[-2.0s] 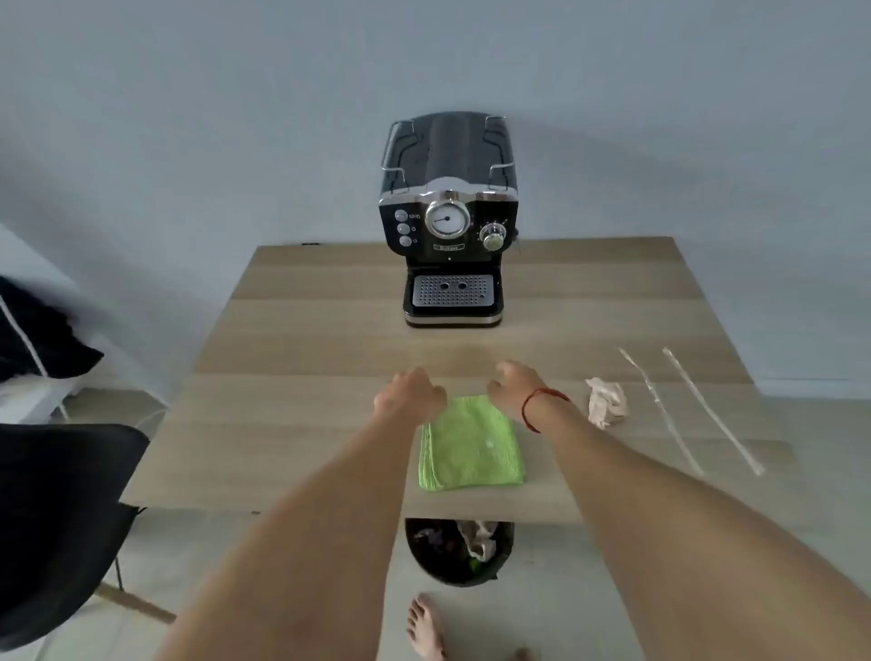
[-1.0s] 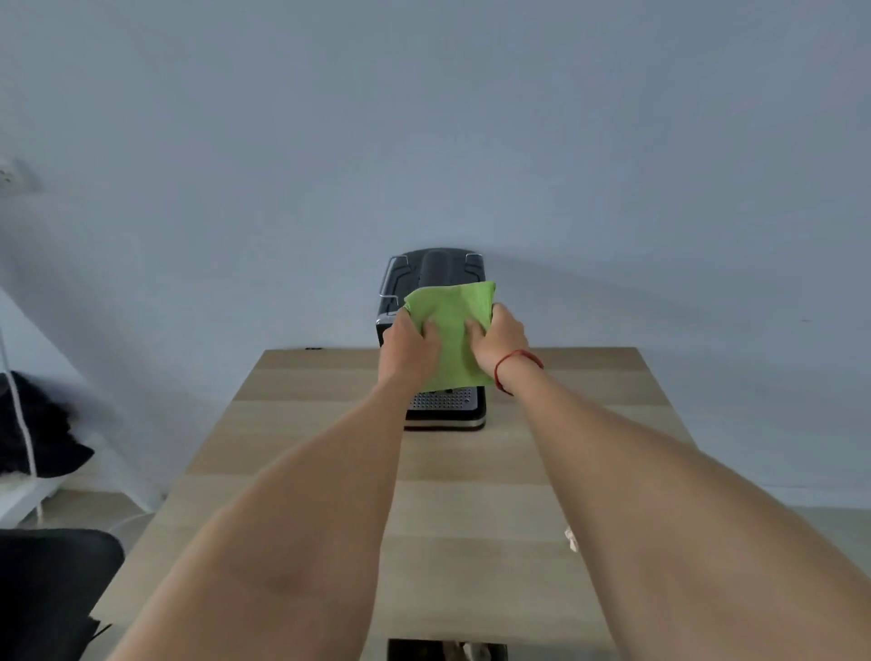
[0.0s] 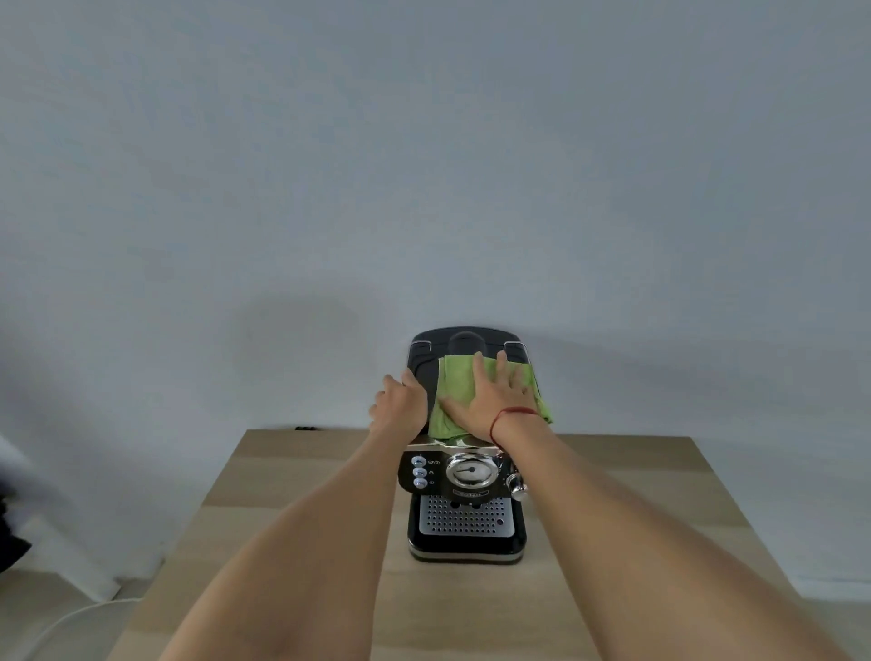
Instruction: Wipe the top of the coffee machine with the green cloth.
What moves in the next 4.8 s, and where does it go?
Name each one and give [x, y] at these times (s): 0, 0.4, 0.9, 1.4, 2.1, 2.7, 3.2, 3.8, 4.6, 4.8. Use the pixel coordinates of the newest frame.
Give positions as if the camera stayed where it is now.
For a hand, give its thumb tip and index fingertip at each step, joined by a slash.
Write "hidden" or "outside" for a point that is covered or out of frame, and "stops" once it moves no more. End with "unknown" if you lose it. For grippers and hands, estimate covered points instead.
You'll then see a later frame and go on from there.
green cloth: [479, 393] [457, 376] [480, 386] [456, 373] [459, 378] [469, 382] [455, 382] [460, 383] [464, 407] [461, 404]
left hand: [403, 375]/[396, 383] [392, 372]/[394, 380] [391, 376]/[392, 384] [389, 373]/[375, 373] [388, 377]/[386, 383] [388, 378]/[384, 377] [388, 379]/[403, 388] [397, 372]/[412, 408] [395, 374]/[390, 389] [394, 377]/[397, 399]
right hand: [442, 397]/[477, 357] [432, 362]/[434, 368] [439, 373]/[452, 397] [419, 374]/[415, 392] [415, 392]/[409, 383] [441, 394]/[438, 378] [431, 368]/[416, 368] [420, 386]/[412, 379] [422, 424]/[427, 418] [414, 420]/[411, 413]

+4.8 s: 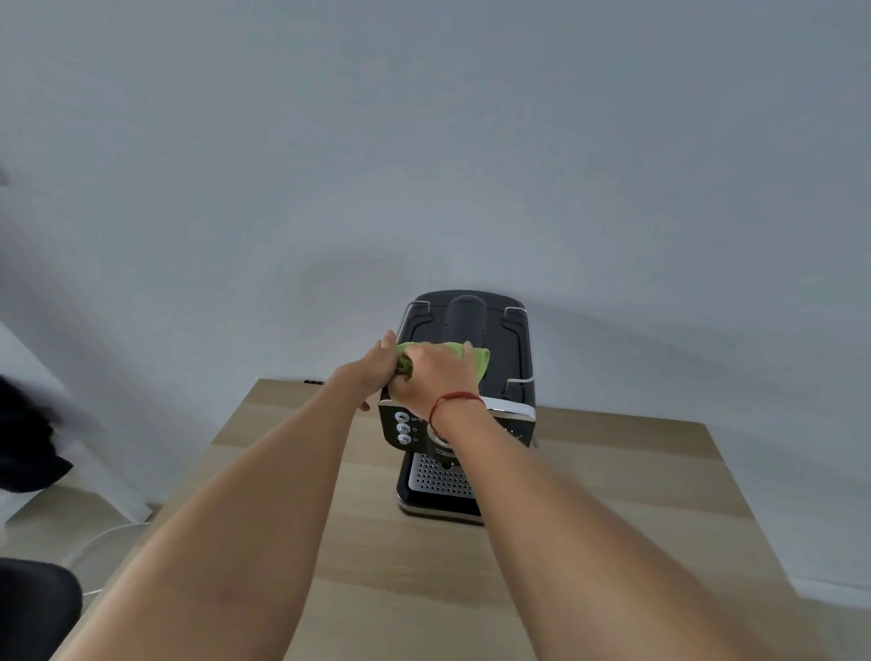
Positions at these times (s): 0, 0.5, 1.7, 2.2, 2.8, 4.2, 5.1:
green cloth: [445, 364] [447, 364] [456, 305] [461, 305] [483, 302] [454, 331] [464, 325]
left hand: [388, 335]/[393, 359] [390, 328]/[398, 370] [396, 311]/[390, 331] [397, 310]/[390, 329] [397, 310]/[390, 329] [488, 327]/[470, 298] [493, 323]/[493, 310]
right hand: [399, 377]/[399, 371] [414, 361]/[410, 367] [444, 295]/[440, 293] [438, 291]/[443, 292] [470, 292]/[481, 293] [522, 341]/[529, 297] [531, 324]/[521, 321]

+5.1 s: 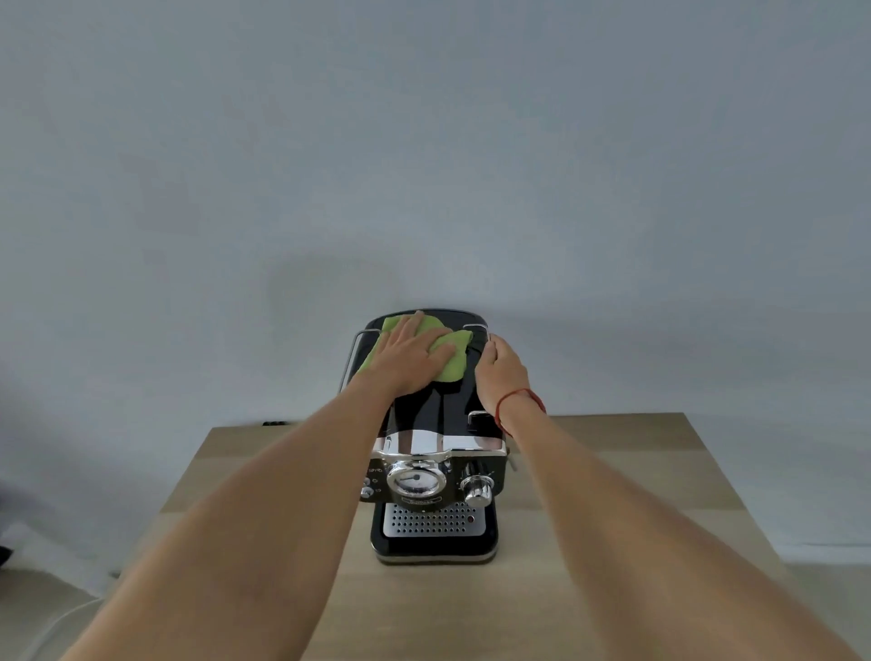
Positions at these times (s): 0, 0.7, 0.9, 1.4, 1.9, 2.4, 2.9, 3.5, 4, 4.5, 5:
green cloth: [419, 349] [415, 389] [394, 375] [415, 392] [363, 466] [341, 454] [329, 374] [375, 367] [413, 361] [419, 340] [393, 319]
left hand: [450, 344]/[450, 327] [462, 387]/[450, 361] [415, 361]/[397, 359] [451, 385]/[445, 373] [408, 453]/[397, 441] [342, 450]/[336, 428] [322, 365]/[320, 346] [395, 359]/[366, 358] [457, 351]/[450, 341] [460, 330]/[441, 321] [405, 312]/[397, 314]
right hand: [490, 341]/[481, 336] [491, 339]/[480, 351] [493, 346]/[482, 357] [495, 349]/[485, 356] [492, 352]/[484, 351] [495, 350]/[489, 352] [497, 349]/[490, 355] [496, 348]/[482, 363] [495, 343]/[488, 363] [498, 343]/[490, 363] [501, 338]/[492, 356]

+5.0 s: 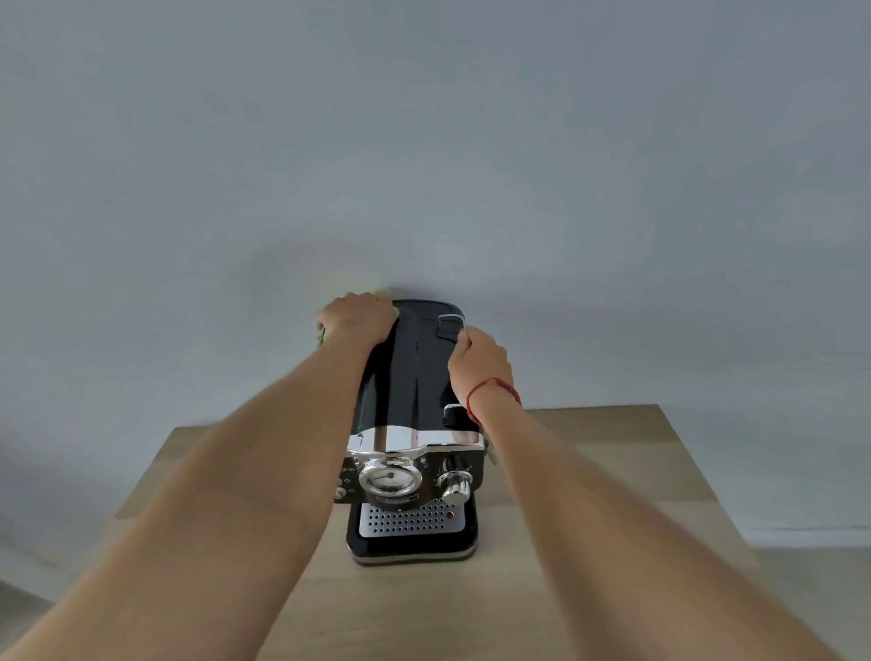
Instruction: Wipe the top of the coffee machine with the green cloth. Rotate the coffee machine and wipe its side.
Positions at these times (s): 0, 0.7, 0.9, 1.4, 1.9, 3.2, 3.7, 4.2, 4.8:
green cloth: [357, 313] [370, 360] [348, 371] [386, 355] [396, 319] [414, 381] [403, 550] outside outside
left hand: [369, 306]/[362, 308] [400, 347]/[363, 337] [379, 350]/[330, 351] [422, 350]/[414, 329] [443, 327]/[413, 301] [401, 394]/[379, 385] [362, 590]/[340, 548] outside [369, 660]/[338, 591]
right hand: [469, 333]/[460, 351] [471, 337]/[464, 360] [469, 337]/[459, 362] [467, 336]/[458, 357] [467, 334]/[458, 354] [434, 372]/[455, 379] [395, 624]/[407, 594] outside outside/[435, 637]

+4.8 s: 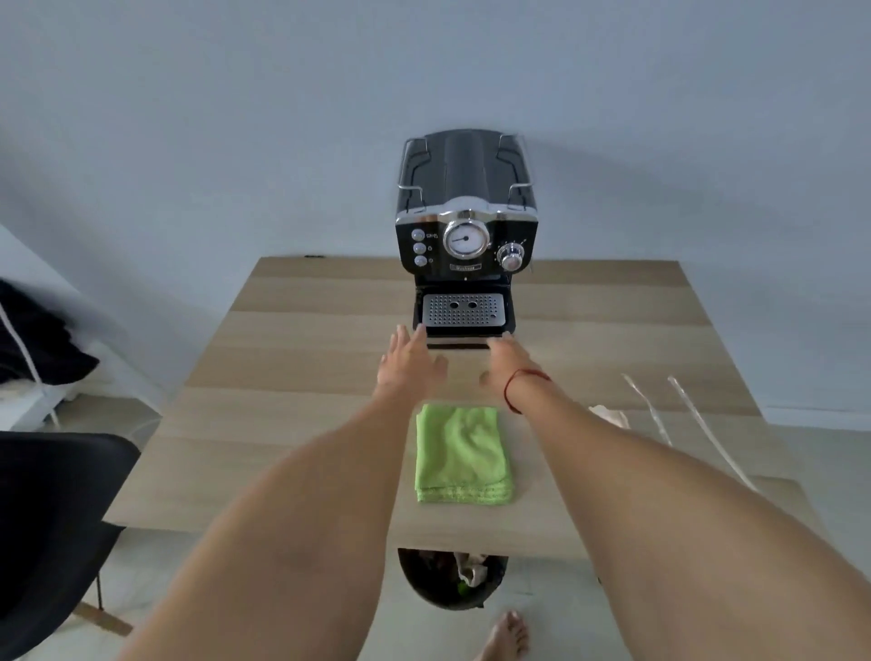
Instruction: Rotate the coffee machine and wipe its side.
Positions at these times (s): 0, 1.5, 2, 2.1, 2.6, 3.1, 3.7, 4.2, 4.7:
black coffee machine: [465, 240] [471, 237] [470, 234] [470, 238] [488, 238] [484, 240] [484, 225] [475, 216] [468, 211]
left hand: [442, 354]/[418, 321] [427, 176]/[386, 183] [419, 164]/[391, 179] [422, 166]/[399, 183] [418, 148]/[422, 179] [429, 161]/[413, 175] [428, 129]/[424, 140] [412, 148]/[406, 136] [430, 244]/[410, 228]
right hand: [486, 376]/[486, 354] [517, 180]/[538, 167] [490, 180]/[520, 202] [489, 190]/[521, 213] [462, 195]/[486, 213] [517, 175]/[553, 200] [482, 164]/[511, 188] [455, 156]/[482, 178] [469, 237]/[469, 203]

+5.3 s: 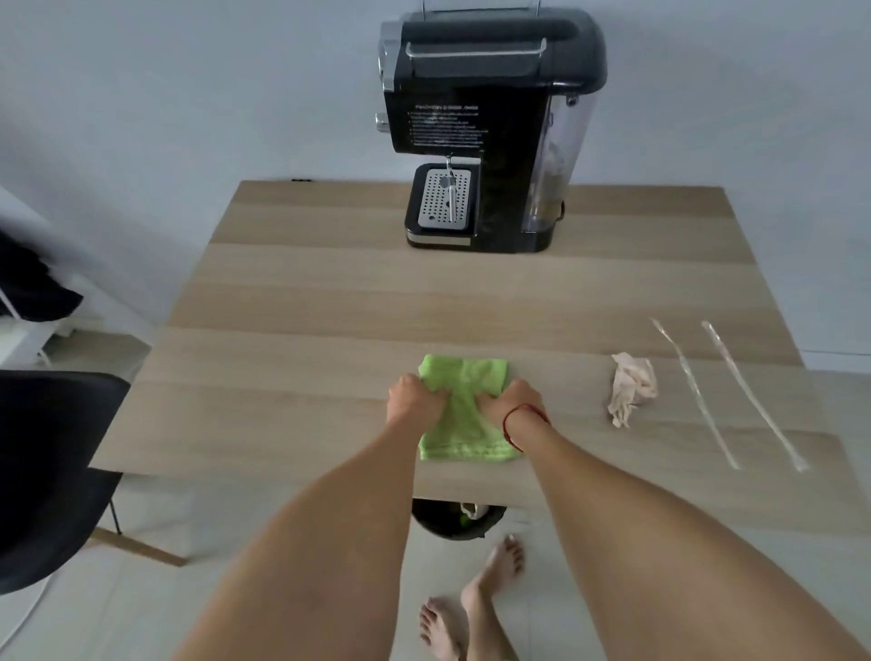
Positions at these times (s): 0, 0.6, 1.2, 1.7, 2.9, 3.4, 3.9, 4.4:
green cloth: [464, 408] [584, 164] outside outside [579, 111] [573, 145] [549, 197] [567, 165]
left hand: [444, 390]/[427, 397] [549, 118]/[554, 119] outside outside [571, 4]/[558, 24] [572, 3]/[559, 19] [570, 6]/[556, 27] [571, 8]/[554, 19]
right hand: [478, 394]/[503, 394] [633, 168]/[619, 155] outside outside [622, 18]/[560, 86] [608, 54]/[550, 130] [582, 112]/[532, 170] [595, 90]/[546, 130]

